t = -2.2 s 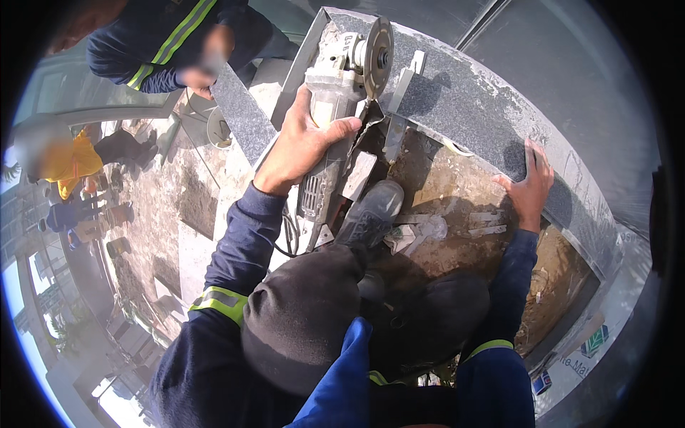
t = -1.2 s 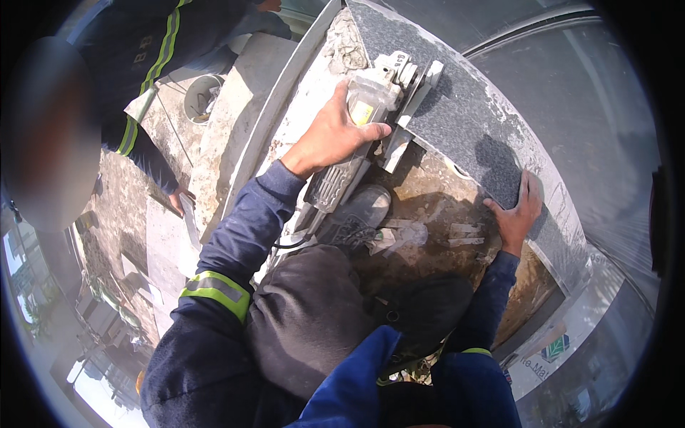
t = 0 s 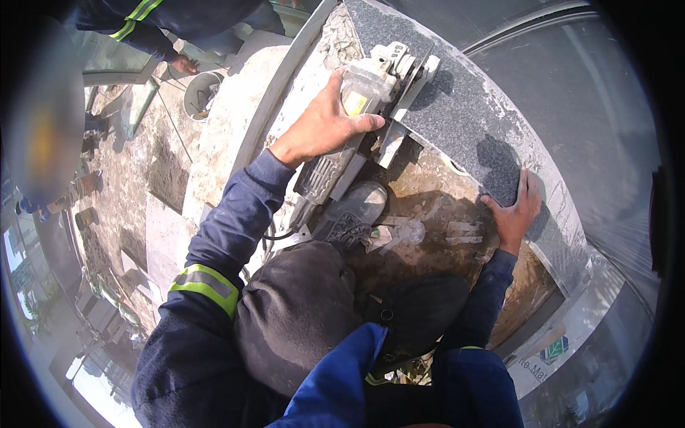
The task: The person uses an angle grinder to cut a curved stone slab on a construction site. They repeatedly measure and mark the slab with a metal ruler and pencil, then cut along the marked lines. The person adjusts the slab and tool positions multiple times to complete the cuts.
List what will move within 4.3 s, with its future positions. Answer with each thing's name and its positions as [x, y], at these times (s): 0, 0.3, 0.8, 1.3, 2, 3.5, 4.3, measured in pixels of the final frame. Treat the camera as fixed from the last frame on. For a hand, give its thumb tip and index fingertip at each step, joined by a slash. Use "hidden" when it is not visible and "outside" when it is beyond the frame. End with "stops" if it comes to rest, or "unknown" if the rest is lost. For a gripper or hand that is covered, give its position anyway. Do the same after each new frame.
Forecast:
angle grinder: [351, 123] [349, 121] [346, 123] [350, 121] [351, 121] [345, 133] [342, 136]
left hand: [379, 125]/[340, 76] [377, 125]/[341, 79] [376, 127]/[339, 78] [377, 123]/[344, 81] [380, 125]/[339, 76] [377, 137]/[335, 81] [372, 140]/[330, 81]

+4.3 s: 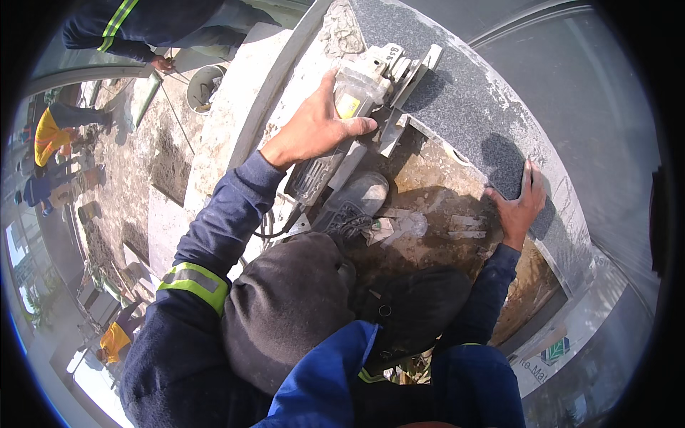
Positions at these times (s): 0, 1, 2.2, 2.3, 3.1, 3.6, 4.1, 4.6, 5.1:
left hand: [373, 128]/[331, 69] [371, 126]/[337, 76] [369, 131]/[333, 79] [369, 133]/[332, 80] [370, 134]/[329, 82] [369, 135]/[327, 77] [367, 134]/[327, 80] [368, 136]/[327, 76] [367, 139]/[326, 82]

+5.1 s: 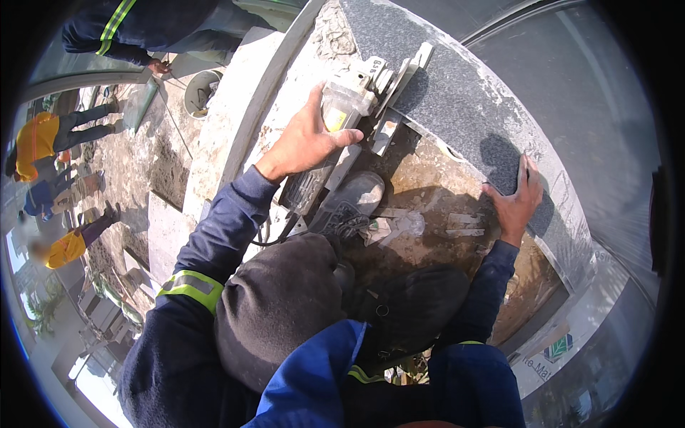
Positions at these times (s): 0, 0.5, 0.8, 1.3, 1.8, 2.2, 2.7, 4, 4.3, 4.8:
angle grinder: [333, 134] [289, 124] [278, 125] [220, 149] [164, 148] [133, 236] [166, 357] [538, 343] [549, 348] [520, 338]
left hand: [360, 138]/[319, 83] [331, 137]/[293, 69] [313, 134]/[305, 115] [229, 145]/[240, 138] [175, 144]/[192, 140] [134, 230]/[145, 228] [152, 343]/[159, 347] [527, 355]/[532, 330] [501, 326]/[489, 293] [393, 220]/[392, 218]
right hand: [481, 186]/[523, 155] [482, 184]/[523, 156] [484, 185]/[523, 156] [484, 184]/[522, 156] [482, 183]/[519, 152] [489, 179]/[523, 151] [488, 180]/[520, 153] [462, 348]/[455, 319] [529, 335]/[522, 323] [519, 328]/[516, 326]

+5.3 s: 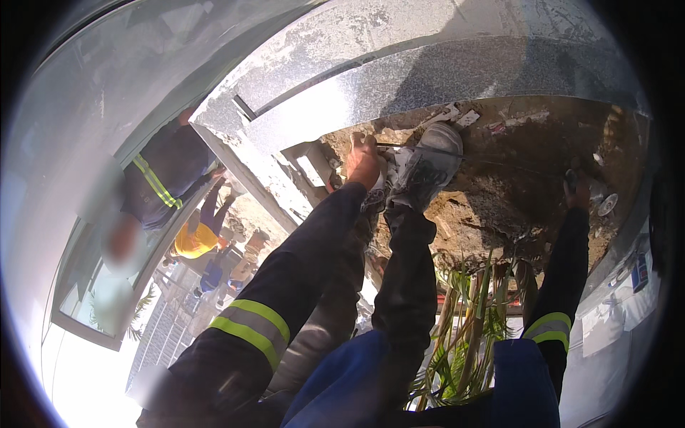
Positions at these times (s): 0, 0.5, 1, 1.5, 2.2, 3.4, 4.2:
angle grinder: [576, 187] [587, 190] [595, 197] [595, 198] [595, 200] [595, 200] hidden
long dark granite slab: [449, 77] [449, 77] [449, 77] [463, 86] [460, 96] [456, 96] [461, 90]
left hand: [377, 150]/[378, 141] [344, 211]/[344, 206] [357, 207]/[355, 203] [339, 132]/[321, 85] [348, 117]/[341, 99] [338, 135]/[332, 108] [346, 126]/[349, 108]
right hand: [578, 172]/[578, 167] [577, 174]/[575, 169] [589, 180]/[585, 173] [489, 96]/[469, 29] [527, 108]/[518, 70] [512, 98]/[501, 84] [517, 109]/[507, 68]

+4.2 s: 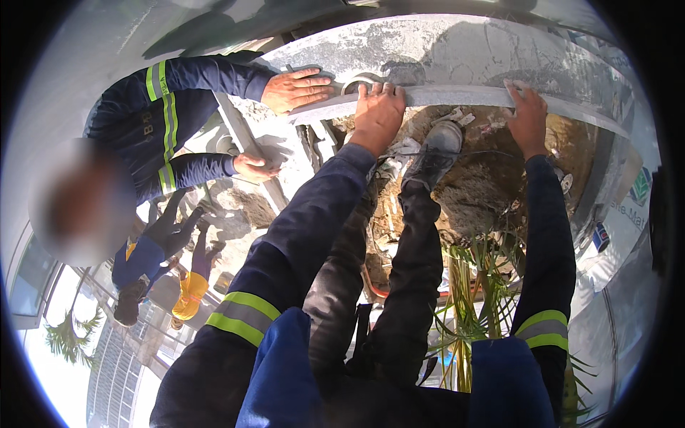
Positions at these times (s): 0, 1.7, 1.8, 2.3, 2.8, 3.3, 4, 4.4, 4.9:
angle grinder: hidden [543, 163] [564, 179] [567, 186] [554, 211] [528, 211] [382, 164] [421, 177] [522, 171]
long dark granite slab: [460, 96] [454, 73] [465, 72] [471, 74] [452, 78] [456, 91] [455, 106] [427, 102] [427, 102]
left hand: [394, 105]/[397, 92] [386, 88]/[381, 77] [389, 90]/[388, 77] [389, 87]/[390, 73] [381, 88]/[381, 75] [376, 98]/[378, 88] [367, 116]/[372, 97] [327, 199]/[326, 194] [329, 226]/[328, 223]
right hand: [509, 108]/[507, 81] [545, 151]/[546, 149] [555, 157]/[556, 151] [577, 180]/[579, 170] [552, 209]/[568, 188] [506, 244]/[510, 209] [412, 197]/[406, 148] [428, 213]/[434, 170] [509, 163]/[508, 159]

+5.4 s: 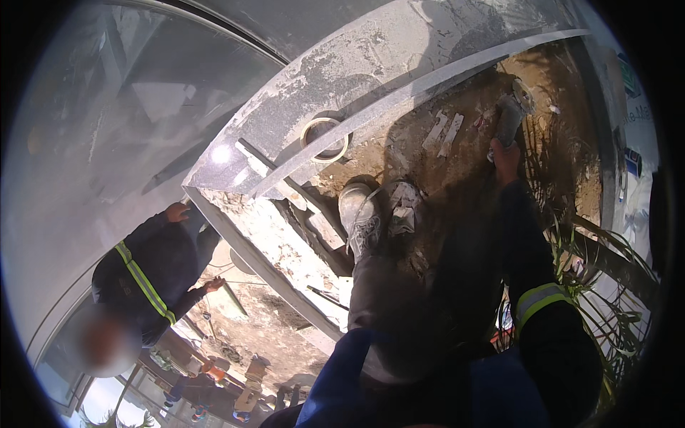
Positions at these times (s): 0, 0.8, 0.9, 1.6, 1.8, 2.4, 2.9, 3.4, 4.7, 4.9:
angle grinder: [510, 120] [515, 126] [514, 125] [565, 163] [428, 223] [278, 276] [264, 262] [269, 260] [273, 261] [279, 254]
left hand: [357, 327]/[356, 325] [351, 329]/[350, 327] [351, 327]/[351, 324] [465, 246]/[461, 176] [382, 254]/[438, 179] [232, 305]/[252, 259] [230, 280]/[232, 250] [237, 274]/[246, 242] [256, 271]/[263, 240] [260, 263]/[268, 235]
right hand: [491, 138]/[495, 139] [505, 142]/[502, 134] [506, 140]/[502, 131] [533, 217]/[527, 160] [448, 287]/[417, 240] [338, 287]/[330, 255] [324, 277]/[315, 247] [327, 270]/[320, 245] [336, 187]/[299, 150] [344, 133]/[325, 104]

